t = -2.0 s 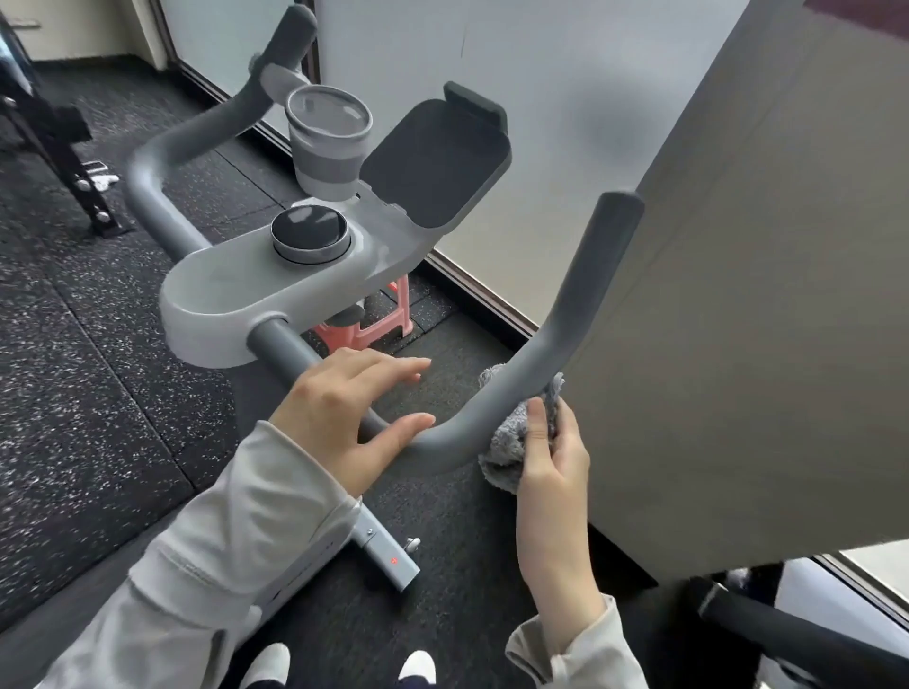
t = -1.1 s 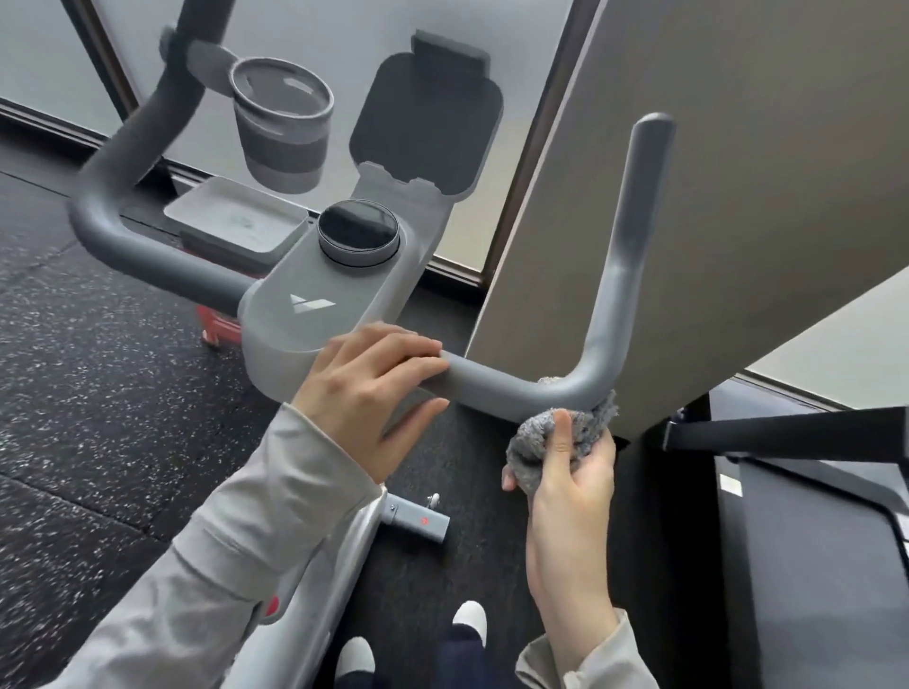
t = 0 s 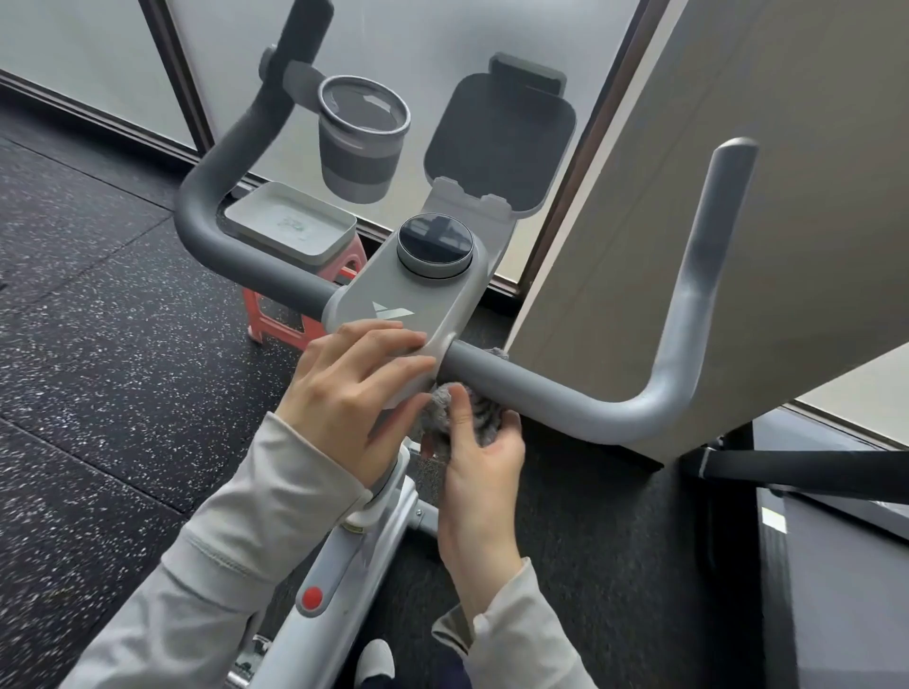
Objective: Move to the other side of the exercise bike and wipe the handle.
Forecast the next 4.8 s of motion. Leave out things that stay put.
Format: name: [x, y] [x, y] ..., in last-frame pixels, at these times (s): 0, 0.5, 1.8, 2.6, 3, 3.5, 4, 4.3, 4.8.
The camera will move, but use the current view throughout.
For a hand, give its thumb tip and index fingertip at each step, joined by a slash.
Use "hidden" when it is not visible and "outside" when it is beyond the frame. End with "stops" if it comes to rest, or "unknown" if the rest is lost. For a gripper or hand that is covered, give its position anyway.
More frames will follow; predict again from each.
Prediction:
gray fluffy rag: [463, 413] [582, 458] [630, 367] [489, 343] [588, 390] [639, 332] [665, 221] [688, 147] [690, 156]
left hand: [423, 384]/[425, 362] [457, 384]/[458, 361] [465, 396]/[463, 345] [459, 401]/[441, 326] [521, 394]/[492, 346] [582, 408]/[541, 390] [582, 403]/[543, 388] [585, 401]/[544, 391] [583, 394]/[545, 390]
right hand: [454, 389]/[468, 382] [583, 445]/[592, 424] [629, 374]/[621, 339] [474, 325]/[469, 313] [577, 381]/[562, 371] [646, 339]/[636, 317] [687, 235]/[675, 207] [700, 143]/[695, 123] [696, 160]/[687, 133]

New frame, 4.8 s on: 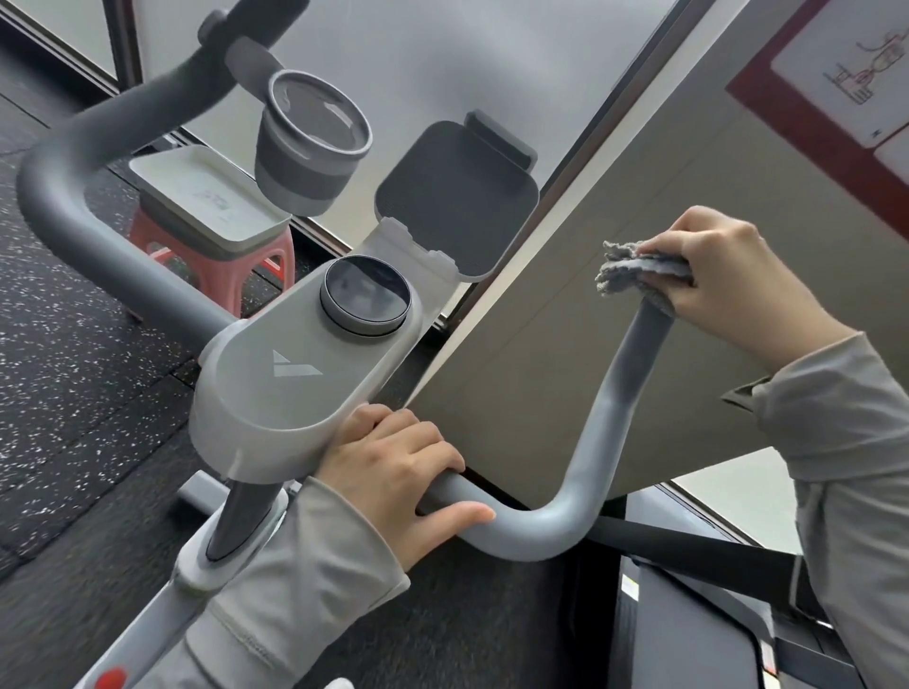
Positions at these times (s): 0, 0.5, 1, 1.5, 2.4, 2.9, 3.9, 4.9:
gray fluffy rag: [636, 271] [677, 261] [708, 288] [632, 396] [507, 483] [601, 536] [541, 516] [428, 564]
left hand: [497, 508]/[456, 485] [498, 507]/[457, 482] [500, 504]/[457, 480] [509, 503]/[458, 476] [495, 528]/[456, 479] [499, 532]/[458, 482] [373, 497]/[384, 417] [312, 580]/[310, 504]
right hand: [641, 278]/[638, 249] [696, 256]/[682, 253] [718, 300]/[716, 280] [647, 395]/[636, 379] [510, 478]/[493, 458] [614, 560]/[618, 512] [526, 554]/[553, 513] [429, 578]/[436, 534]

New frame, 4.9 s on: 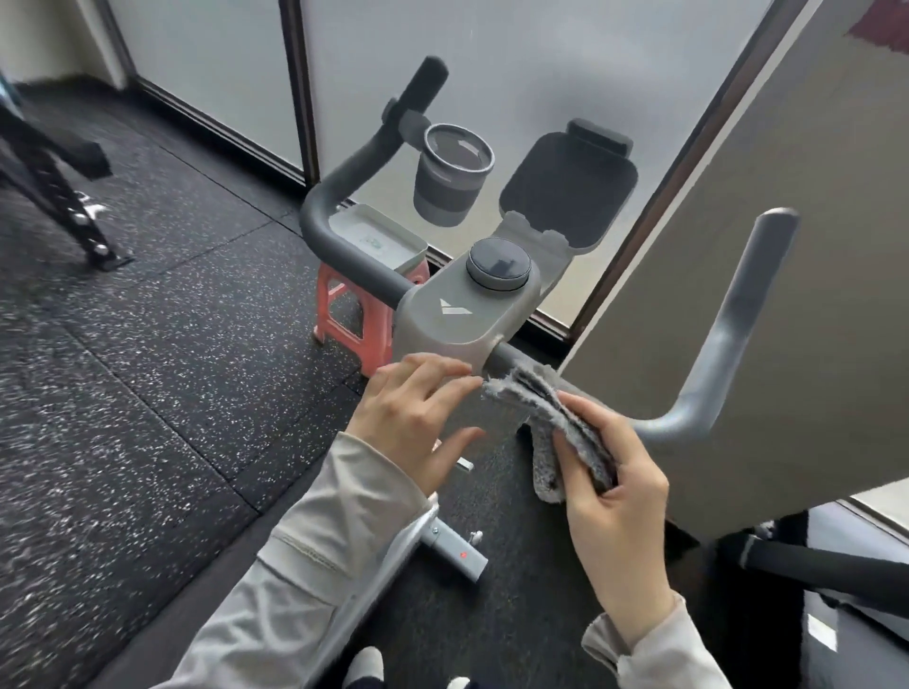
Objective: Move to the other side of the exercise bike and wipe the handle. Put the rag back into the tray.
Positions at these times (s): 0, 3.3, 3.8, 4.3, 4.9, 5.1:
gray fluffy rag: [552, 422] hidden hidden outside outside outside

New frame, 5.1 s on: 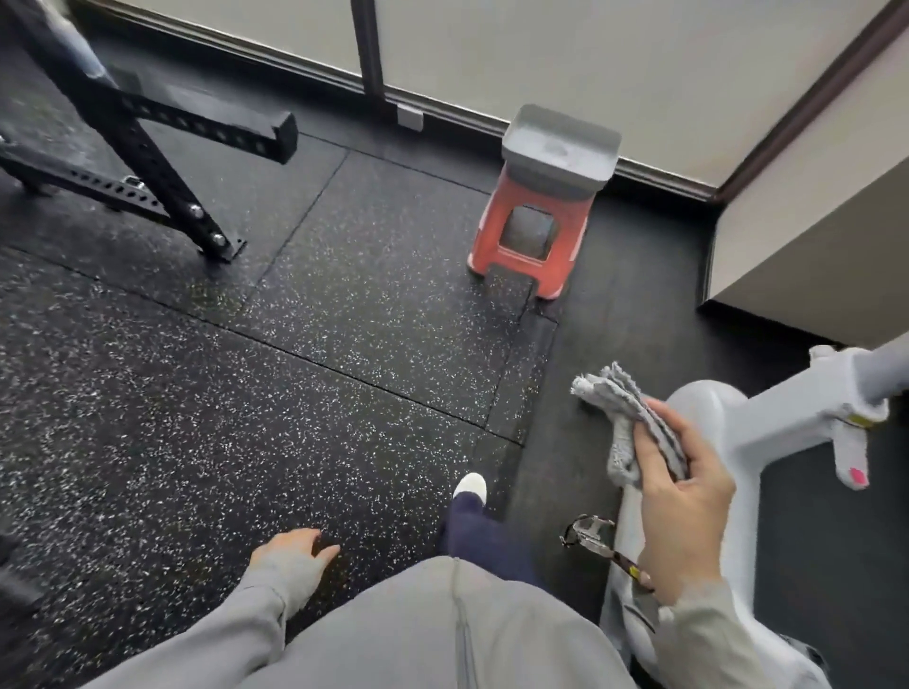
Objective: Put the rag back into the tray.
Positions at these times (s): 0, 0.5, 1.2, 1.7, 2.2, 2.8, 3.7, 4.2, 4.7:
gray fluffy rag: [628, 416] [626, 202] [638, 47] outside outside outside outside [602, 47] [571, 113]
left hand: [337, 539]/[319, 525] [413, 316]/[396, 307] [434, 188]/[421, 194] [521, 104]/[506, 109] outside outside outside [588, 43]/[589, 74] [556, 101]/[558, 99]
right hand: [636, 427]/[642, 403] [628, 210]/[635, 183] [639, 59]/[647, 28] outside outside outside outside [626, 11]/[619, 11] [592, 108]/[589, 110]

